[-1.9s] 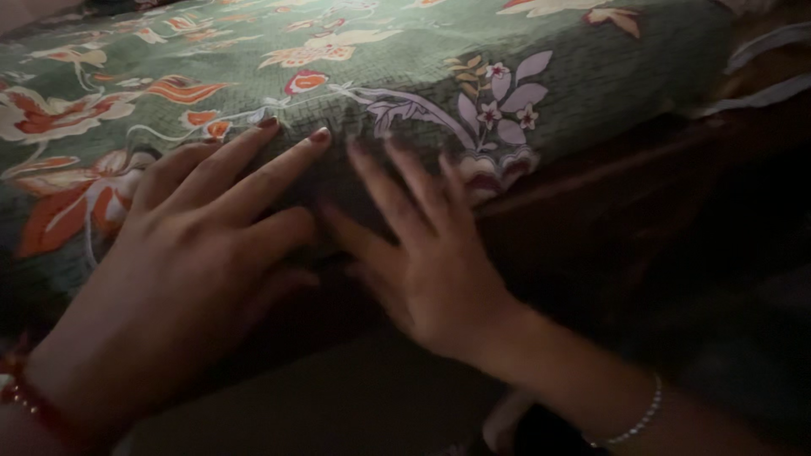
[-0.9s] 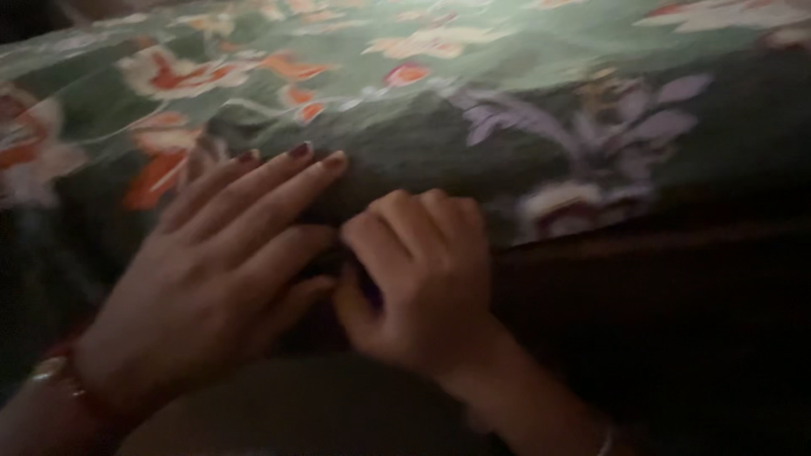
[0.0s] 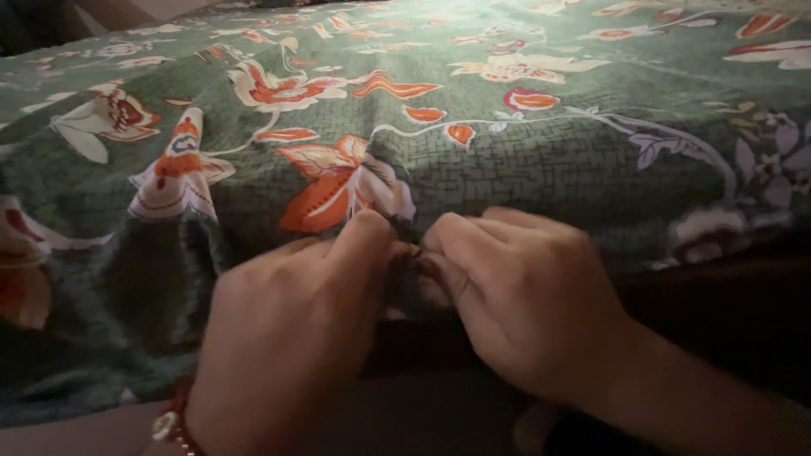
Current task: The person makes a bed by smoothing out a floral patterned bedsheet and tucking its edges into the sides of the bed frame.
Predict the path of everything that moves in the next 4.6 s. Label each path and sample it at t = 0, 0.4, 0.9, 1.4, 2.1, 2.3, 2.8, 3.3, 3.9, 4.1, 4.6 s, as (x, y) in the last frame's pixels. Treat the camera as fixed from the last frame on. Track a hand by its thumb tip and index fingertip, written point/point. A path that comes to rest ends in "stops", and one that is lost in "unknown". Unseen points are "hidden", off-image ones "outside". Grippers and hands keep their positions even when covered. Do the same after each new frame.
green floral bedsheet: (380, 139) (376, 159) (406, 172) (419, 176) (393, 181) (387, 181) (385, 188) (382, 193) (369, 201) (363, 202) (352, 207)
left hand: (387, 273)/(370, 263) (336, 342)/(359, 301) (331, 325)/(353, 272) (269, 366)/(319, 304) (267, 377)/(310, 308) (252, 368)/(307, 330) (257, 367)/(295, 311) (394, 358)/(367, 320) (369, 378)/(378, 335) (370, 392)/(374, 350) (365, 412)/(369, 358)
right hand: (447, 274)/(450, 266) (410, 357)/(424, 303) (423, 314)/(403, 262) (407, 333)/(415, 324) (430, 365)/(429, 330) (445, 362)/(444, 334) (499, 352)/(509, 324) (467, 332)/(460, 296) (451, 362)/(435, 325) (451, 367)/(444, 334) (515, 335)/(510, 306)

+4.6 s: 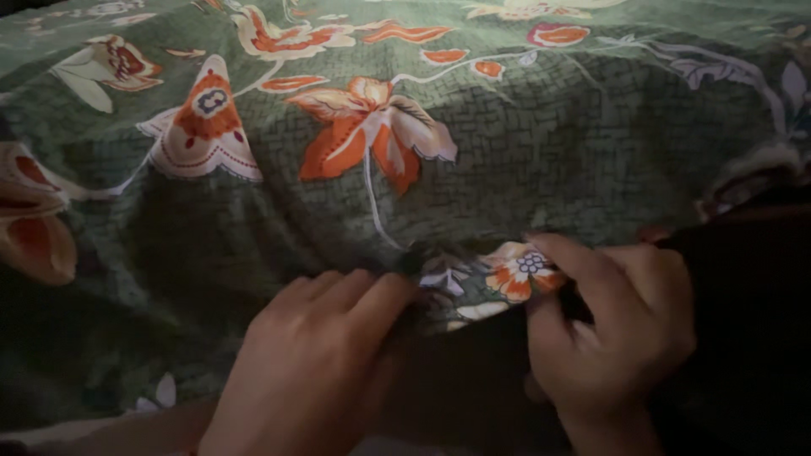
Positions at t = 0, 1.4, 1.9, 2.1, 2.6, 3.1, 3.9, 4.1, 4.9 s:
green floral bedsheet: (374, 146) (405, 145) (391, 159) (389, 157) (384, 157) (379, 165) (371, 164) (370, 162) (366, 160)
left hand: (393, 354)/(396, 301) (389, 311)/(395, 282) (387, 352)/(384, 284) (441, 365)/(414, 268) (419, 313)/(449, 246) (422, 336)/(440, 324) (373, 278)/(396, 256) (400, 291)/(393, 243) (358, 280)/(372, 245)
right hand: (546, 274)/(542, 244) (610, 249)/(618, 231) (567, 260)/(583, 236) (545, 268)/(574, 222) (581, 299)/(556, 229) (590, 276)/(594, 226) (554, 275)/(576, 239) (536, 276)/(561, 227) (510, 275)/(537, 227)

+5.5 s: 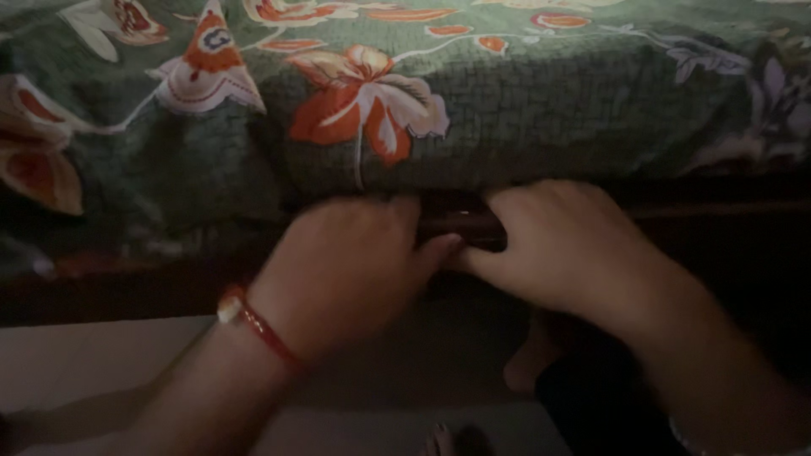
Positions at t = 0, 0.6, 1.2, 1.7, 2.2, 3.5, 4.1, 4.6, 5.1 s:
green floral bedsheet: (374, 108) (392, 91) (392, 99) (347, 95) (227, 67) (66, 100) (47, 110) (64, 111) (65, 117)
left hand: (454, 246)/(399, 238) (405, 265)/(400, 211) (236, 155)/(211, 172) (303, 204)/(261, 89) outside outside (44, 289)/outside outside outside
right hand: (456, 256)/(493, 222) (487, 266)/(499, 240) (563, 152)/(597, 45) (358, 189)/(381, 74) (206, 278)/(138, 178) (64, 292)/outside (82, 272)/(50, 250) (99, 248)/(41, 228) (154, 217)/(150, 199)

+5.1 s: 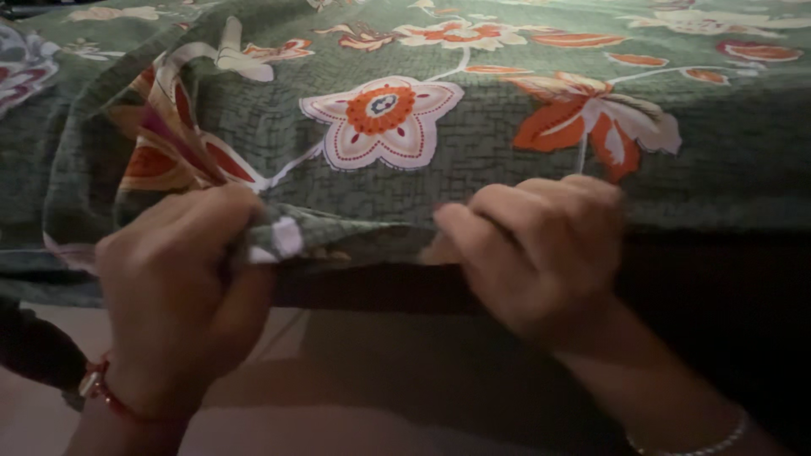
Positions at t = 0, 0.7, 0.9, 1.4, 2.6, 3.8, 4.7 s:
green floral bedsheet: (387, 133) (437, 148) (456, 148) (527, 147) (680, 134) (643, 123) (640, 129)
left hand: (264, 235)/(253, 222) (425, 301)/(460, 246) (407, 289)/(405, 289) (491, 288)/(466, 271) (604, 271)/(631, 252) (605, 203)/(640, 181) (578, 278)/(569, 250)
right hand: (441, 224)/(448, 208) (457, 319)/(481, 315) (513, 289)/(514, 278) (659, 272)/(648, 246) (688, 215)/(697, 214) (687, 209)/(689, 185) (714, 275)/(714, 252)

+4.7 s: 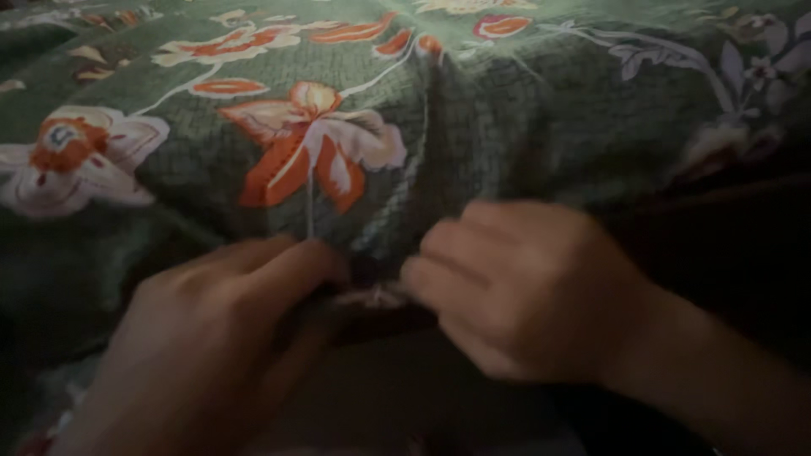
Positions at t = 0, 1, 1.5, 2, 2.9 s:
green floral bedsheet: (348, 139) (402, 134) (396, 127) (384, 125) (388, 118)
left hand: (340, 317)/(328, 286) (401, 296)/(418, 254) (400, 285)/(420, 244) (432, 294)/(403, 223) (432, 260)/(376, 263)
right hand: (448, 295)/(429, 274) (551, 304)/(538, 228) (537, 218)/(524, 201) (483, 272)/(499, 226) (509, 322)/(557, 248)

